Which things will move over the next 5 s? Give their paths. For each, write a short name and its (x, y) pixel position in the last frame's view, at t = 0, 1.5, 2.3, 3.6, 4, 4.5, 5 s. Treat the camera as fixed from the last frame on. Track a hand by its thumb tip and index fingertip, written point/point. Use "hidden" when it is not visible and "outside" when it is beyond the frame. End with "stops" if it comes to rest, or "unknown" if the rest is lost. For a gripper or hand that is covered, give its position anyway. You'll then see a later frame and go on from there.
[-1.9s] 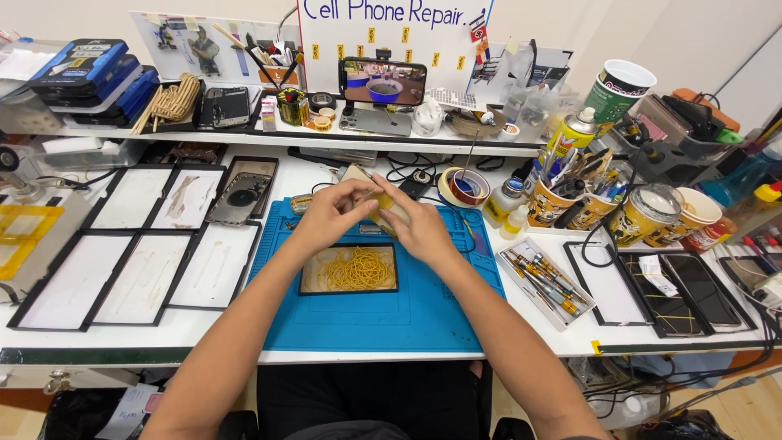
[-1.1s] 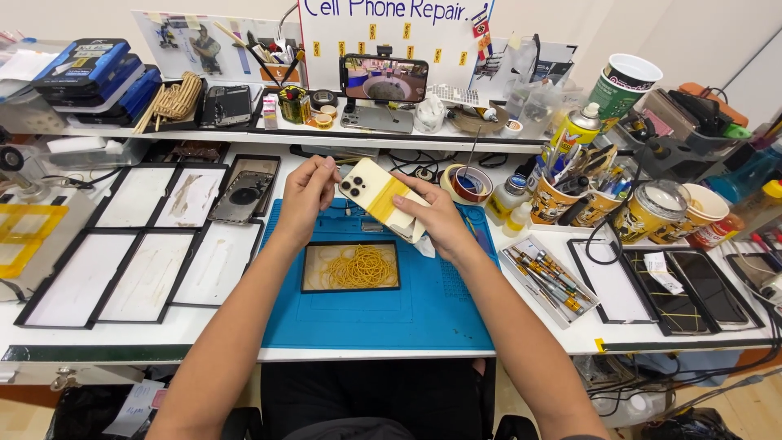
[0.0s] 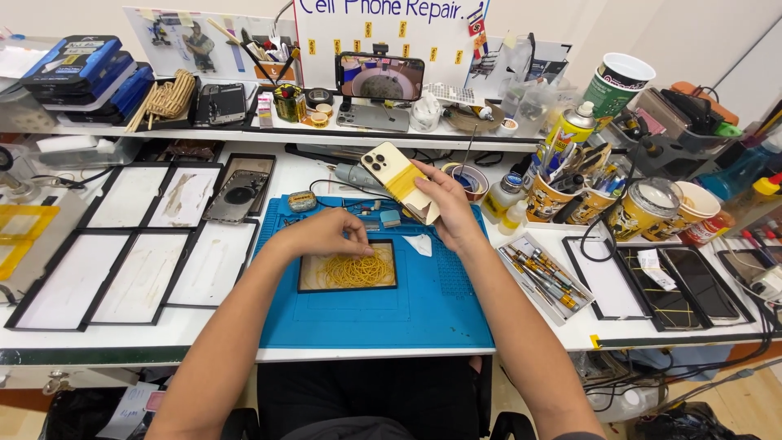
gold smartphone wrapped in yellow rubber bands: (402, 182) (382, 200) (392, 194) (388, 205) (410, 185) stops
left hand: (369, 252)/(369, 252) (372, 198)/(370, 194) (374, 196)/(373, 194) (309, 151)/(314, 156) (306, 149)/(307, 151) (378, 239)/(379, 239) (372, 254)/(373, 249)
right hand: (419, 181)/(416, 162) (382, 202)/(384, 181) (409, 182)/(381, 183) (400, 190)/(373, 203) (419, 170)/(395, 182) (417, 167)/(397, 180) (416, 170)/(393, 185)

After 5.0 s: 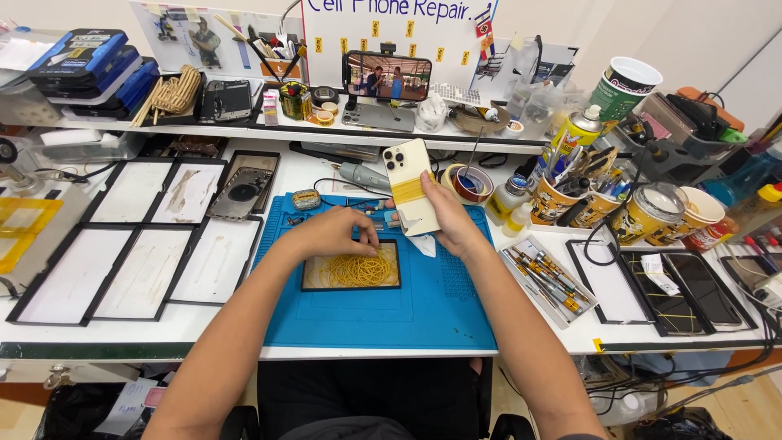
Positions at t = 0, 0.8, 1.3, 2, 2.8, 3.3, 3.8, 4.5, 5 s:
gold smartphone wrapped in yellow rubber bands: (412, 188) (388, 206) (390, 204) (391, 209) (411, 185) (405, 189) (401, 180) (416, 167) (409, 186)
left hand: (376, 253)/(376, 248) (378, 202)/(379, 198) (379, 201)/(377, 201) (378, 190)/(386, 182) (349, 179)/(355, 182) (384, 249)/(392, 251) (381, 235)/(388, 240) (374, 219)/(382, 222) (370, 250)/(371, 248)
right hand: (421, 170)/(398, 184) (391, 190)/(382, 186) (404, 190)/(393, 189) (395, 194)/(376, 199) (426, 165)/(390, 189) (419, 166)/(388, 192) (412, 157)/(385, 184) (428, 150)/(400, 170) (422, 160)/(397, 176)

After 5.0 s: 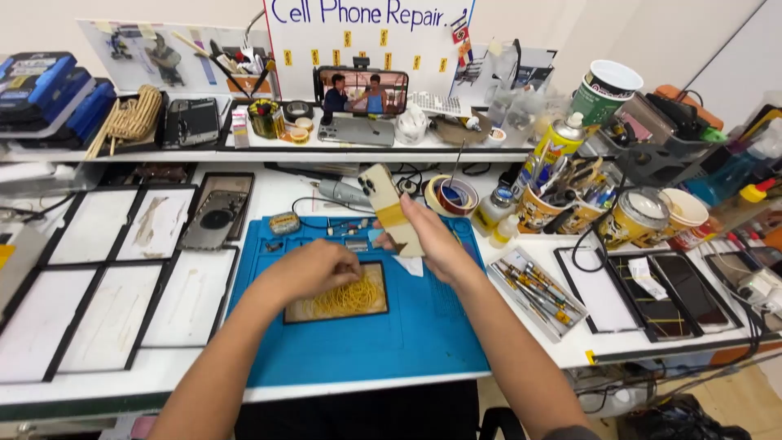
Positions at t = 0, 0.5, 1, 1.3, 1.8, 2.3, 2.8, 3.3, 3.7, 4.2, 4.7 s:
gold smartphone wrapped in yellow rubber bands: (390, 211) (384, 217) (373, 236) (371, 232) (386, 216) (390, 217) (390, 215) (377, 232) (378, 230) (379, 221) (378, 231)
left hand: (356, 277)/(357, 274) (364, 255)/(361, 254) (366, 232)/(366, 227) (365, 231)/(365, 229) (408, 343)/(415, 324) outside (393, 213)/(387, 214) (370, 230)/(369, 226) (369, 229)/(369, 226) (375, 232)/(382, 224) (335, 201)/(346, 185)
right hand: (400, 187)/(377, 202) (384, 201)/(380, 196) (375, 224)/(363, 212) (371, 229)/(356, 215) (396, 206)/(382, 201) (399, 205)/(389, 202) (400, 203)/(387, 198) (387, 223)/(377, 209) (381, 226)/(366, 212) (392, 210)/(379, 208) (386, 218)/(369, 230)

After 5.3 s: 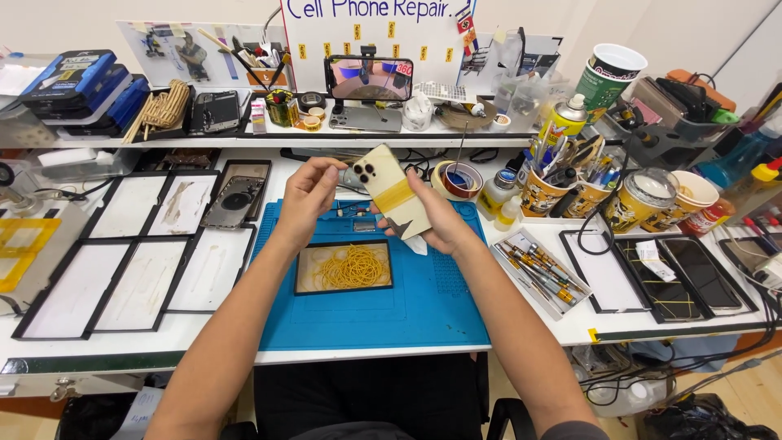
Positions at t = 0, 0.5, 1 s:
gold smartphone wrapped in yellow rubber bands: (392, 193) (409, 180) (414, 176)
left hand: (331, 166)/(343, 162) (356, 206)/(364, 210) (374, 256)/(379, 263)
right hand: (407, 168)/(376, 190) (422, 159)/(393, 176) (433, 158)/(400, 165)

